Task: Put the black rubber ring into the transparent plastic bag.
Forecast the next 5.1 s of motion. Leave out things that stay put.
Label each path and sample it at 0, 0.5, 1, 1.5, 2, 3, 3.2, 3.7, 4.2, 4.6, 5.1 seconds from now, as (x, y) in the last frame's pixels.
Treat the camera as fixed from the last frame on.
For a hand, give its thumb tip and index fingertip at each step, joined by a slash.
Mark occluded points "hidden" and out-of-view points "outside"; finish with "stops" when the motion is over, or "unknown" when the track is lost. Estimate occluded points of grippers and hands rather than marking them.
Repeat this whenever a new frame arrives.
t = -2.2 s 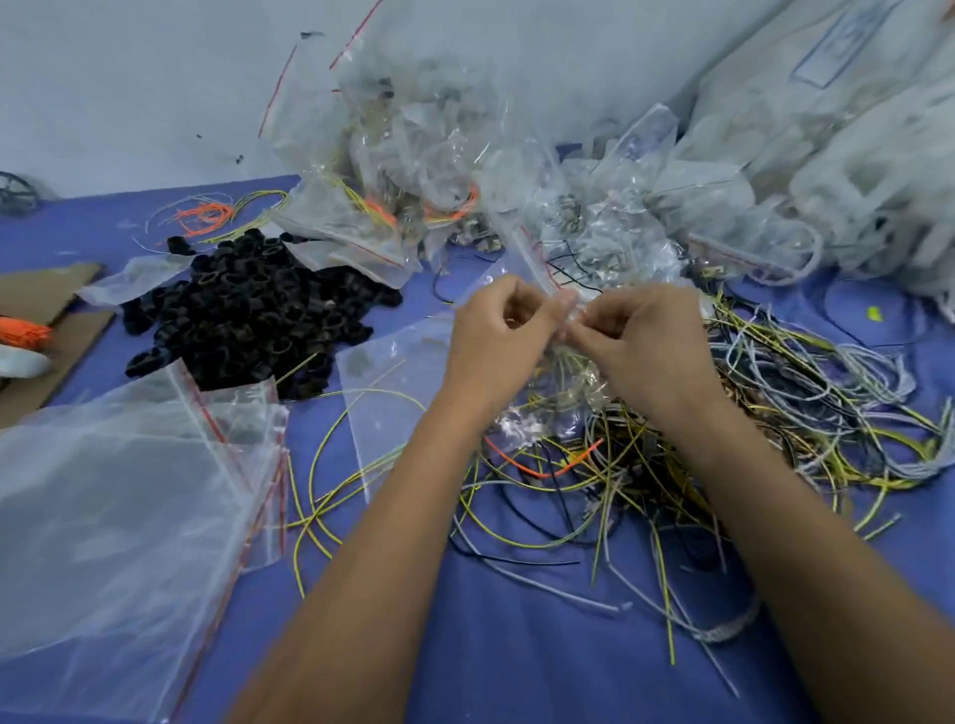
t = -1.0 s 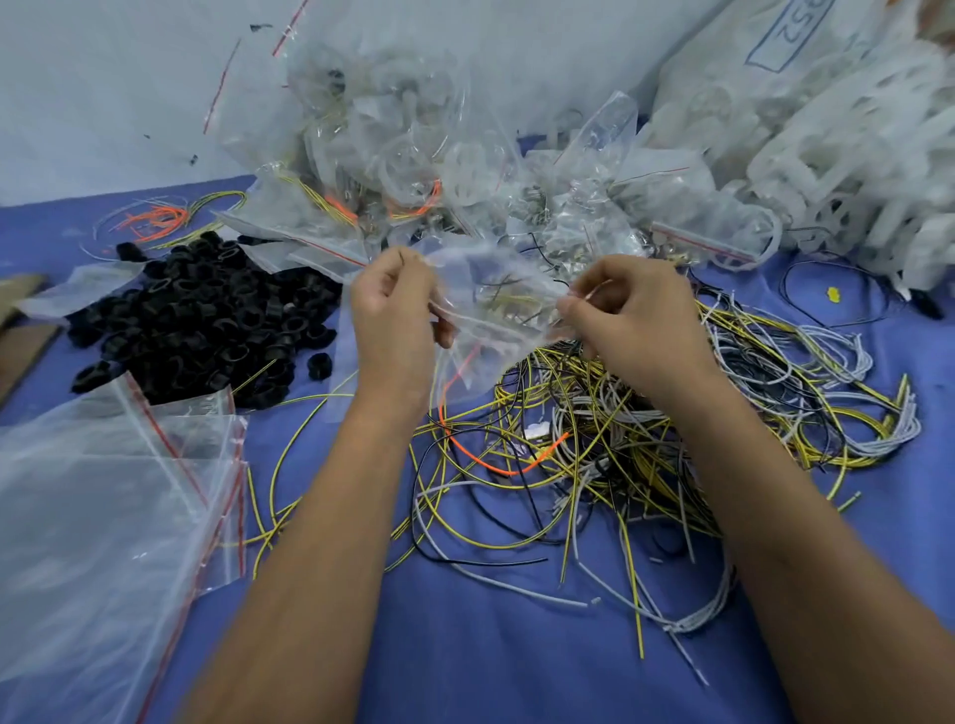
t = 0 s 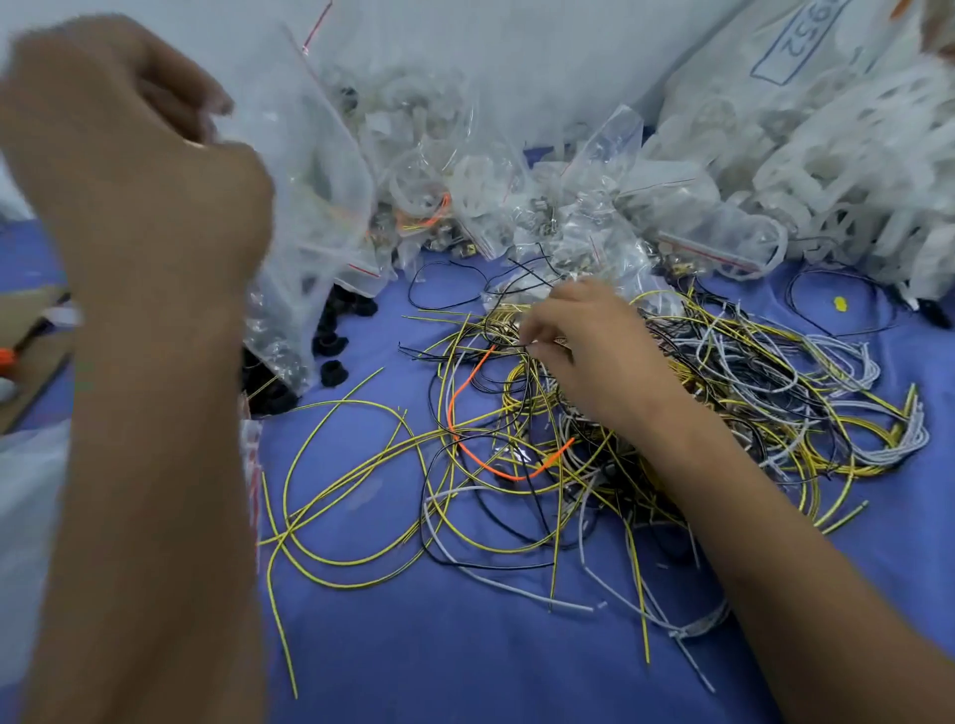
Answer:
transparent zip bag: (301, 224) (367, 321) (339, 329) (300, 337) (286, 361) (286, 361) (286, 361) (286, 361) (286, 361) (296, 350) (301, 325)
coil of yellow wire: hidden hidden (509, 331) (522, 316) (534, 311) (507, 354) (508, 347) (537, 313) (603, 270) (553, 292) (460, 335)
left hand: (244, 183)/(265, 130) (415, 350)/(405, 346) (415, 355)/(407, 355) (374, 347)/(362, 337) (488, 316)/(494, 318) (494, 332)/(494, 342) (494, 327)/(495, 333) (455, 312)/(468, 329) (524, 340)/(523, 367) (448, 363)/(411, 340) (387, 329)/(393, 336)
right hand: (538, 346)/(530, 342) (535, 352)/(527, 344) (511, 425)/(515, 401) (543, 297)/(544, 306) (569, 279)/(565, 300) (626, 247)/(638, 241) (526, 284)/(534, 282) (561, 277)/(553, 291) (626, 250)/(611, 254) (587, 252)/(588, 260) (464, 295)/(462, 304)

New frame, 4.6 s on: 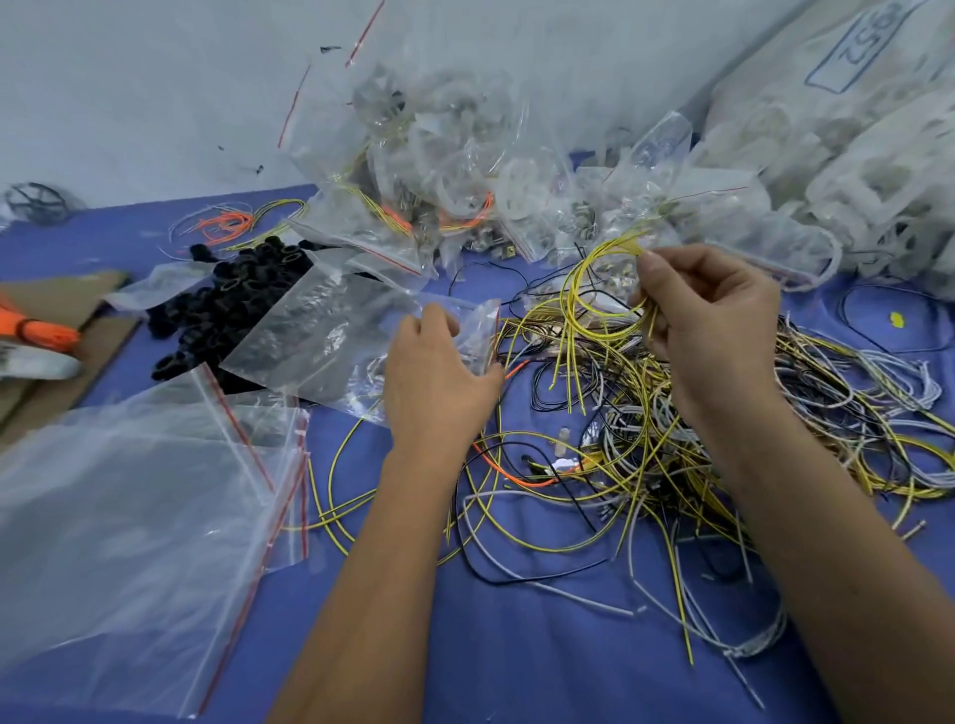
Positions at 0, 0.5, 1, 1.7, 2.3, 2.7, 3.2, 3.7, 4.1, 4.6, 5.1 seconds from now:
transparent zip bag: (355, 340) (361, 316) (355, 327) (370, 361) (429, 386) (461, 394) (452, 393) (442, 393) (436, 393) (435, 397) (439, 404)
coil of yellow wire: (604, 296) (503, 334) (497, 298) (369, 355) (408, 372) (433, 387) (429, 387) (425, 389) (421, 389) stops
coil of white wire: hidden hidden hidden hidden (678, 410) (690, 419) (693, 402) (701, 377) (649, 345) (678, 312) (696, 377)
left hand: (492, 361)/(457, 338) (435, 325)/(440, 333) (482, 308)/(483, 317) (498, 295)/(497, 300) (548, 317)/(545, 332) (573, 341)/(571, 352) (560, 338)/(558, 350) (548, 335)/(545, 346) (542, 334)/(540, 346) (545, 340)/(543, 350) (613, 361)/(623, 327)
right hand: (644, 256)/(645, 264) (512, 295)/(511, 303) (511, 288)/(509, 289) (457, 320)/(426, 322) (642, 355)/(640, 363) (685, 380)/(694, 380) (674, 375)/(675, 368) (673, 346)/(688, 351) (638, 306)/(645, 311) (663, 262)/(673, 274) (646, 339)/(662, 341)

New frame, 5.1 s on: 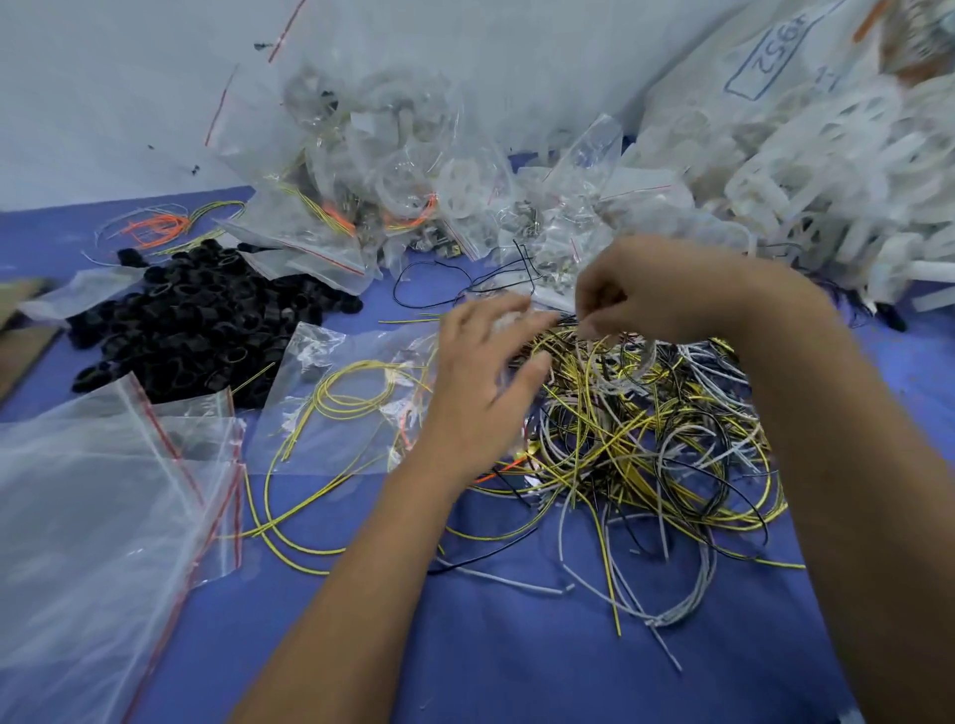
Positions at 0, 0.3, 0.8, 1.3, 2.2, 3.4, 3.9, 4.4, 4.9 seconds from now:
transparent zip bag: (366, 400) (366, 400) (366, 400) (366, 400) (366, 400) (366, 400) (366, 400) (371, 401) (334, 401)
coil of yellow wire: (354, 391) (354, 391) (354, 391) (354, 391) (354, 391) (354, 391) (354, 391) (354, 391) (298, 405)
coil of white wire: (619, 366) (634, 346) (593, 334) (550, 323) (488, 302) (457, 301) (452, 305) (498, 280) (496, 323)
left hand: (544, 354)/(554, 321) (569, 410)/(567, 400) (561, 360)/(559, 329) (551, 354)/(548, 363) (475, 323)/(488, 338) (466, 320)/(484, 326) (456, 318)/(478, 326) (470, 329)/(480, 354) (447, 351)/(417, 357)
right hand: (575, 332)/(590, 333) (603, 315)/(600, 319) (570, 302)/(564, 302) (566, 329)/(567, 299) (641, 274)/(641, 267) (556, 332)/(556, 310) (497, 306)/(506, 303) (531, 252)/(534, 258) (535, 315)/(537, 318)

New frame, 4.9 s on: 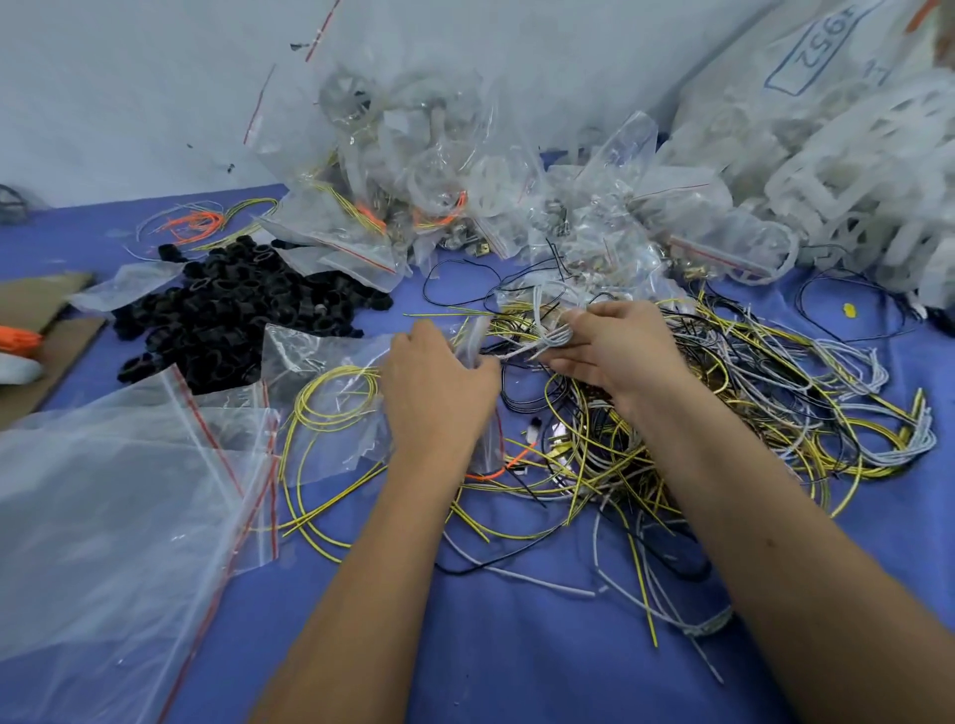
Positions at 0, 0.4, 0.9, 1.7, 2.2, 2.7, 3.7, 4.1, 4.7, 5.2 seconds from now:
transparent zip bag: (370, 396) (376, 395) (377, 394) (382, 396) (398, 393) (396, 381) (394, 369) (387, 365) stops
coil of yellow wire: (337, 399) (347, 401) (358, 398) (360, 399) (364, 400) (369, 387) (327, 390) hidden hidden hidden
coil of white wire: (530, 321) (525, 291) (519, 328) (489, 339) (477, 351) (468, 351) (449, 352) hidden hidden hidden
left hand: (479, 349)/(449, 354) (480, 333)/(479, 360) (476, 297)/(465, 347) (438, 290)/(454, 362) (450, 276)/(431, 356) (515, 287)/(482, 361) (378, 293)/(396, 364) (319, 318)/(361, 375) (319, 316)/(359, 373) (333, 305)/(365, 370)
right hand: (568, 314)/(571, 317) (530, 289)/(519, 297) (540, 320)/(531, 332) (506, 318)/(513, 339) (490, 343)/(514, 362) (503, 321)/(500, 347) (499, 310)/(492, 325) (519, 326)/(504, 323) (497, 325)/(492, 295) (513, 317)/(503, 311)

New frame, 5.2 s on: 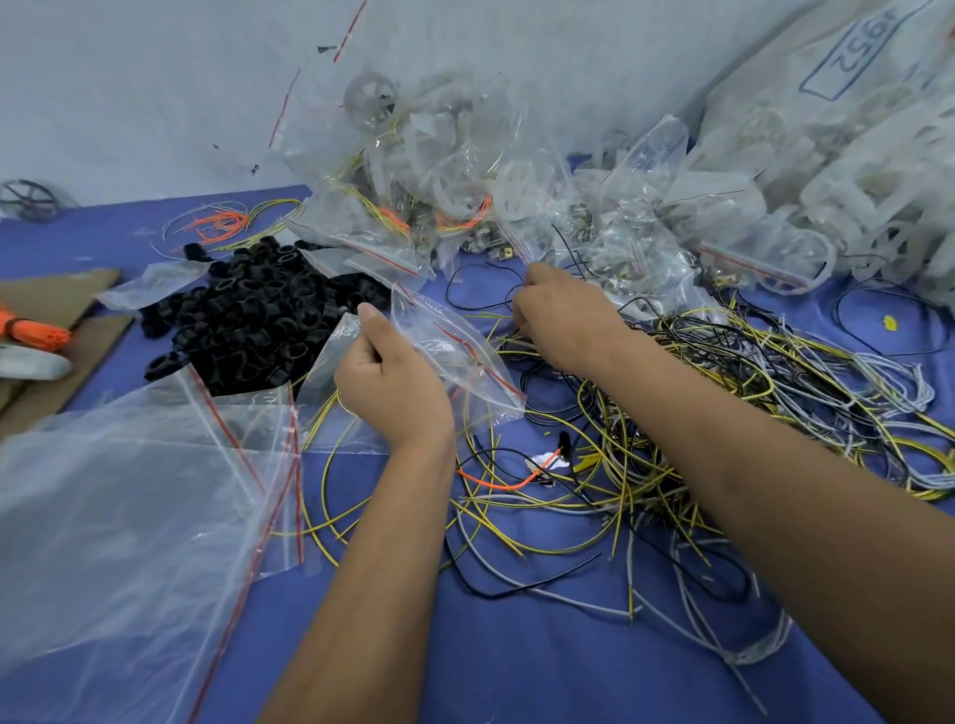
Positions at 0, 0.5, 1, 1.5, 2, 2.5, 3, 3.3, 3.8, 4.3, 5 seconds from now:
transparent zip bag: (415, 366) (416, 381) (414, 381) (412, 381) (429, 382) (433, 387) (432, 352) (440, 372) (423, 391) (487, 336) (483, 373)
coil of yellow wire: hidden (374, 388) (380, 388) (381, 389) (404, 392) (402, 399) (399, 385) (424, 399) (402, 437) (394, 430) (387, 423)
coil of black wire: (522, 303) (591, 272) (611, 268) (544, 320) (539, 312) (534, 304) (529, 296) (491, 341) (487, 338) (484, 336) hidden
left hand: (362, 308)/(392, 375) (462, 290)/(465, 355) (531, 351)/(509, 364) (504, 320)/(502, 347) (557, 338)/(546, 358) (566, 339)/(546, 365) (541, 320)/(529, 348) (596, 342)/(578, 366) (604, 321)/(592, 354) (391, 316)/(385, 326) (493, 348)/(459, 333)
right hand: (538, 323)/(528, 316) (606, 251)/(610, 258) (635, 271)/(639, 281) (572, 316)/(579, 332) (555, 353)/(574, 371) (535, 362)/(532, 378) (550, 327)/(524, 323) (520, 355)/(514, 353) unknown

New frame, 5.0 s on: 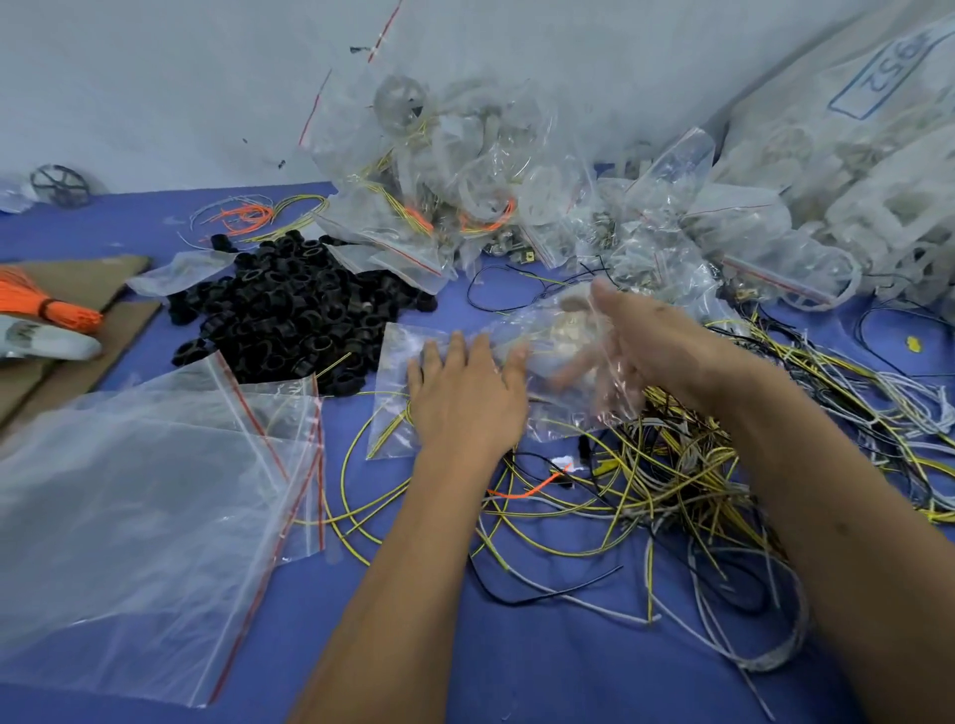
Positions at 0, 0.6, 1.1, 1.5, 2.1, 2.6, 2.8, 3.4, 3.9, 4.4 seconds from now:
transparent zip bag: (504, 373) (482, 389) (521, 374) (555, 383) (470, 376) (438, 385) (435, 383) (438, 373) (438, 376) (448, 379)
coil of yellow wire: (406, 418) (446, 417) (444, 417) (420, 413) (382, 405) (394, 412) (391, 411) (404, 404) stops
coil of black wire: hidden hidden hidden hidden (500, 355) (420, 387) (418, 386) (426, 390) (423, 393) (434, 390)
black rubber ring: hidden (395, 333) (397, 330) (583, 248) (593, 326) (597, 294) (587, 293) (564, 368) hidden hidden
left hand: (515, 350)/(480, 333) (380, 353)/(382, 366) (365, 343)/(371, 356) (494, 336)/(492, 319) (472, 353)/(451, 348) (582, 362)/(533, 352) (525, 359)/(520, 358) (529, 327)/(529, 333) (536, 326)/(533, 334) (578, 326)/(569, 338)
right hand: (590, 280)/(561, 313) (448, 315)/(429, 308) (410, 337)/(391, 325) (576, 260)/(586, 249) (580, 345)/(580, 316) (604, 294)/(597, 299) (597, 299)/(589, 300) (535, 388)/(520, 382) (549, 356)/(523, 351) (693, 281)/(704, 269)

